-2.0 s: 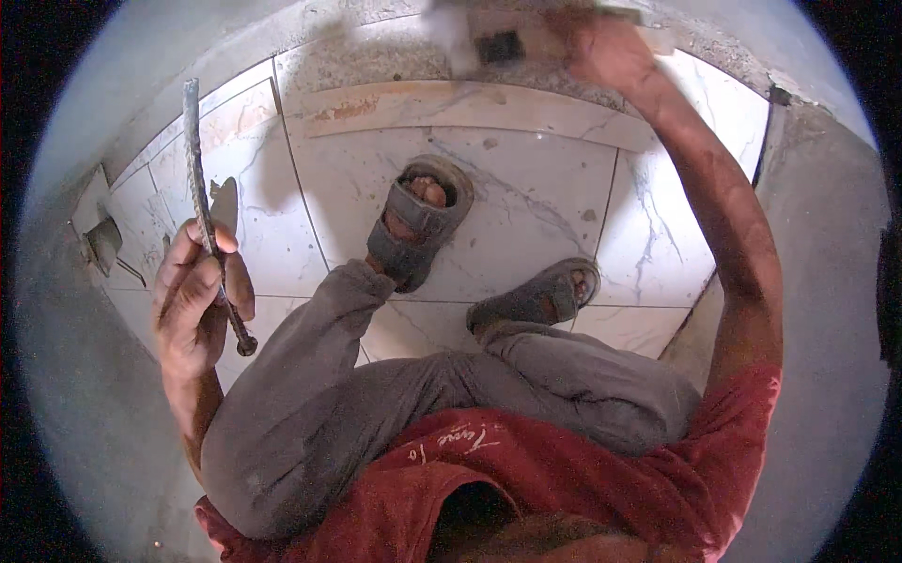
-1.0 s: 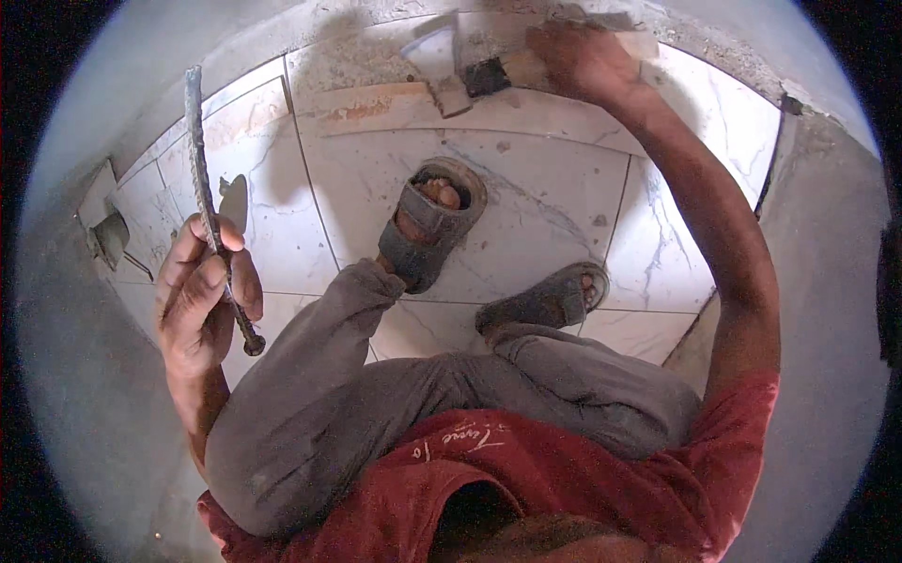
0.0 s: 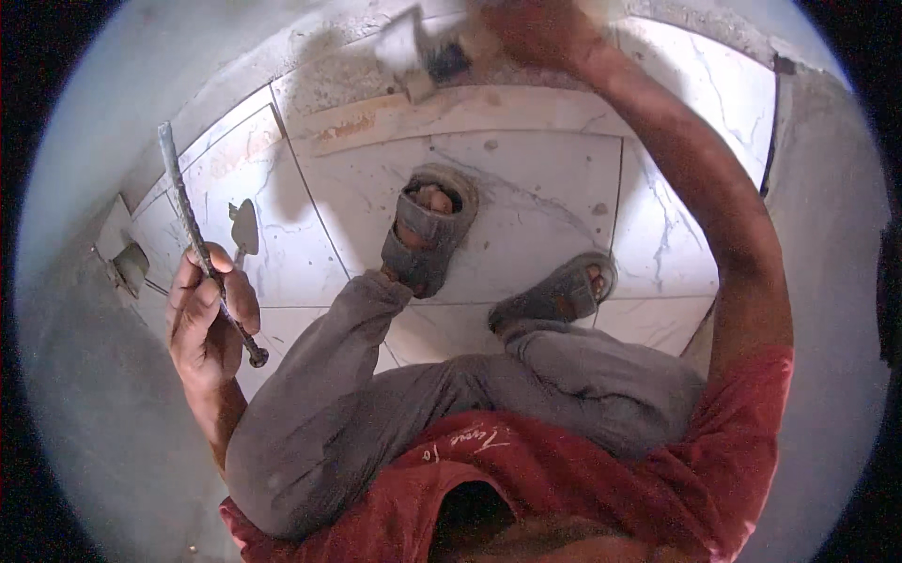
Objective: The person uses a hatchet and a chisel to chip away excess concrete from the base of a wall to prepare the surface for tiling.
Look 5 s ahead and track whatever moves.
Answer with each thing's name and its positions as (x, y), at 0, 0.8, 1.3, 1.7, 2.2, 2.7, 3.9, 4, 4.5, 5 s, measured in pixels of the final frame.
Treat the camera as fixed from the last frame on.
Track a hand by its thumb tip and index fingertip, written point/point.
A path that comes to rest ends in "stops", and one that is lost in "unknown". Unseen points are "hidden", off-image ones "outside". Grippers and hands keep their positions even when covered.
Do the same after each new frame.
hatchet with taped wooden handle: (462, 51) (437, 20) (423, 44) (441, 11) (415, 41) (403, 39) (397, 39) (404, 24) (399, 37) (414, 29)
steel rod chisel: (202, 251) (200, 244) (202, 231) (201, 233) (197, 230) (199, 238) (201, 229) stops
left hand: (203, 279)/(226, 252) (209, 276)/(226, 248) (204, 266)/(228, 240) (205, 264)/(227, 237) (200, 261)/(222, 236) (201, 269)/(225, 240) (200, 260)/(225, 236) stops
right hand: (518, 22)/(522, 10) (485, 11)/(493, 4) (477, 7)/(483, 0) (483, 4)/outside (470, 6)/outside (447, 15)/(454, 0) (456, 20)/(467, 12) (456, 21)/(468, 11) (454, 28)/(465, 21) (481, 14)/(491, 9)

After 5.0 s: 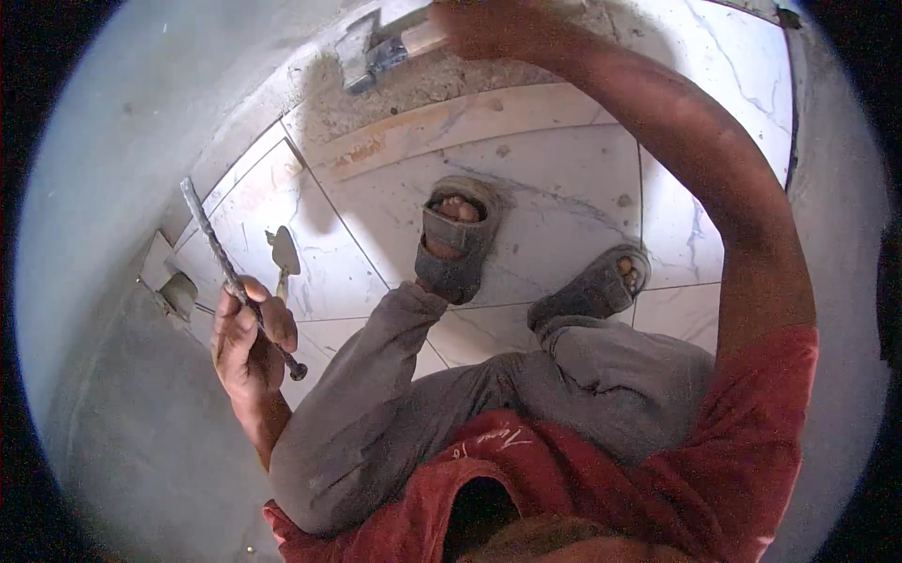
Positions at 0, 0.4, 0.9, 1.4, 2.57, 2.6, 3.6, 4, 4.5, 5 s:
hatchet with taped wooden handle: (402, 48) (381, 116) (386, 48) (386, 42) (359, 55) (359, 55) (345, 120) (343, 69) (346, 86) (338, 81)
right hand: (463, 20)/(473, 11) (432, 72)/(419, 58) (426, 36)/(422, 20) (436, 43)/(438, 30) (402, 43)/(403, 33) (400, 45)/(401, 33) (391, 98)/(369, 76) (385, 76)/(379, 55) (385, 74)/(392, 53) (396, 82)/(403, 66)

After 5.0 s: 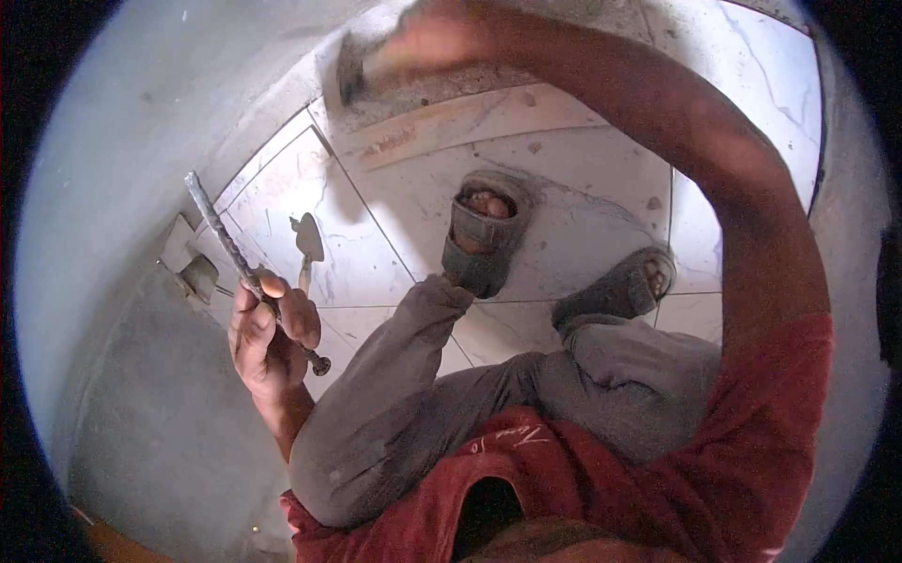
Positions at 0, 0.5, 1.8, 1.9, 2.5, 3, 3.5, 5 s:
hatchet with taped wooden handle: (368, 70) (368, 77) (352, 104) (346, 71) (363, 82) (613, 131) (825, 397) (803, 215)
steel rod chisel: (249, 276) (248, 278) (248, 270) (249, 269) (255, 262) (454, 134) (616, 36) (620, 42)
right hand: (427, 73)/(434, 57) (419, 64)/(425, 45) (389, 93)/(373, 57) (388, 84)/(379, 56) (420, 80)/(403, 49) (655, 167)/(655, 128) (787, 408)/(820, 389) (777, 234)/(770, 181)

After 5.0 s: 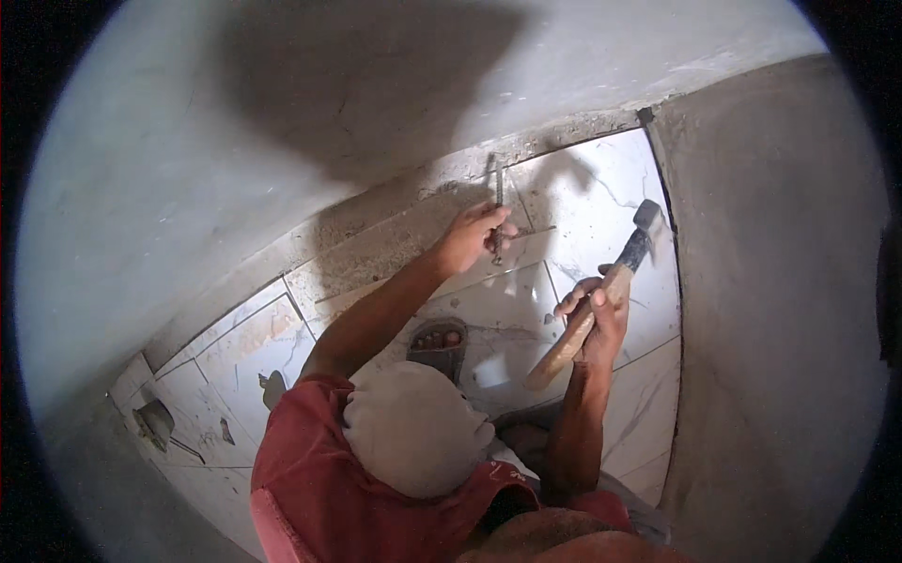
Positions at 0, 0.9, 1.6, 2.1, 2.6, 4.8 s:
hatchet with taped wooden handle: (624, 267) (691, 335) (570, 236) (573, 230) (554, 228) (541, 245)
steel rod chisel: (499, 214) (534, 172) (548, 165) (550, 163) (552, 152) (520, 172)
left hand: (501, 207)/(505, 214) (527, 150)/(532, 159) (541, 141)/(548, 149) (542, 141)/(546, 146) (539, 134)/(545, 140) (515, 145)/(519, 151)
right hand: (604, 288)/(602, 262) (636, 306)/(645, 301) (559, 251)/(567, 249) (568, 243)/(570, 246) (538, 242)/(542, 240) (531, 257)/(536, 254)

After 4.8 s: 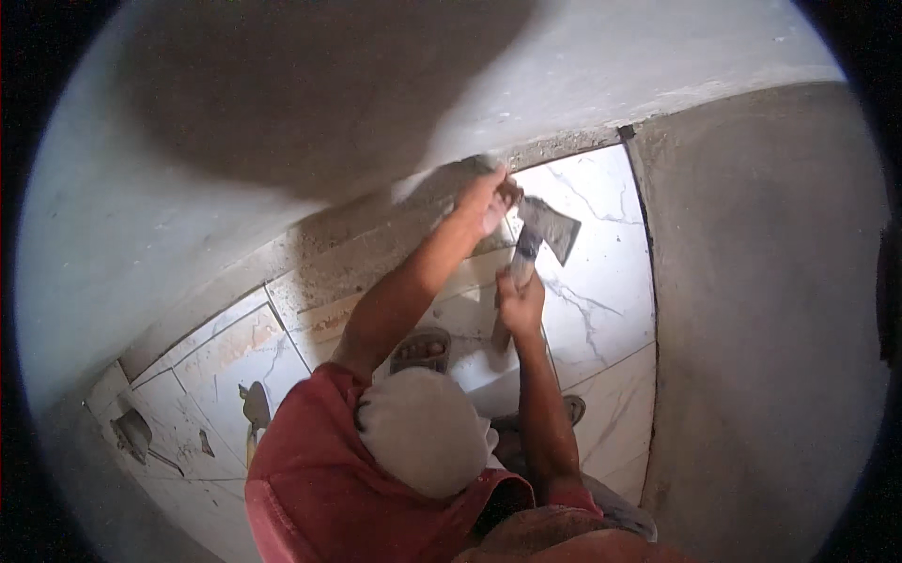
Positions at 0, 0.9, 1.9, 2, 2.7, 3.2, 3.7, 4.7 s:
hatchet with taped wooden handle: (524, 258) (611, 339) (549, 245) (665, 324) (561, 261) (519, 244) (600, 297) (510, 268)
steel rod chisel: (505, 186) (486, 190) (489, 169) (491, 171) (496, 169) (494, 174) (486, 215) (493, 188)
left hand: (500, 160)/(504, 165) (484, 171)/(496, 177) (489, 159)/(497, 160) (487, 160)/(496, 162) (492, 157)/(503, 162) (496, 159)/(501, 163) (487, 210)/(497, 210) (485, 174)/(497, 173)
right hand: (515, 269)/(519, 266) (559, 316)/(564, 314) (522, 272)/(528, 273) (582, 301)/(582, 295) (532, 261)/(530, 265) (525, 255)/(526, 257) (561, 303)/(562, 306) (493, 280)/(496, 283)

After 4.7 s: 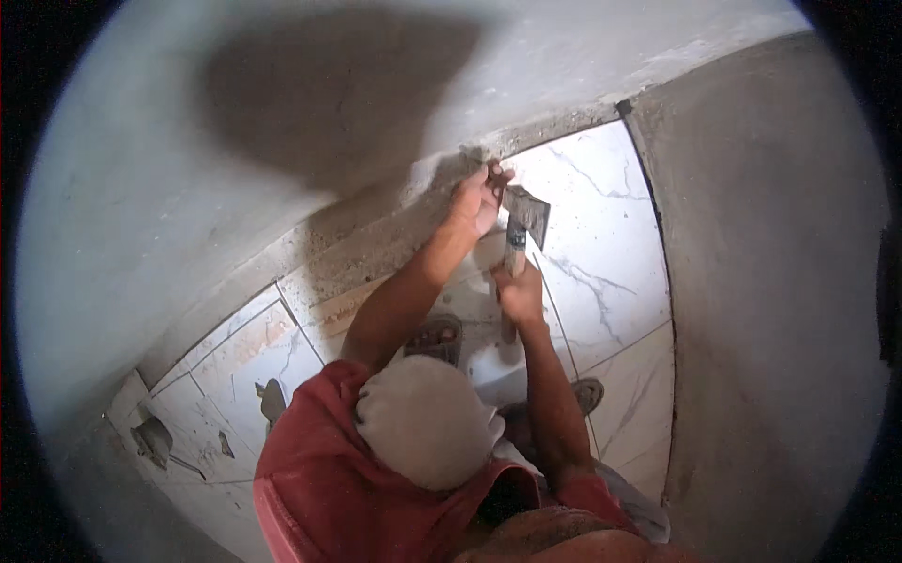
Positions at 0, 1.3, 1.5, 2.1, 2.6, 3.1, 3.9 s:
hatchet with taped wooden handle: (516, 248) (563, 281) (572, 277) (571, 277) (617, 276) (556, 229) (728, 332)
steel rod chisel: (493, 170) (493, 176) (497, 180) (515, 179) (517, 170) (528, 160) (527, 155)
left hand: (484, 157)/(496, 156) (494, 165)/(502, 165) (499, 169)/(503, 171) (523, 179)/(524, 181) (520, 160)/(525, 166) (534, 148)/(537, 153) (527, 145)/(529, 147)
right hand: (500, 261)/(503, 264) (536, 288)/(539, 287) (544, 287)/(547, 285) (547, 286)/(547, 282) (596, 285)/(597, 277) (541, 241)/(538, 243) (684, 302)/(664, 292)

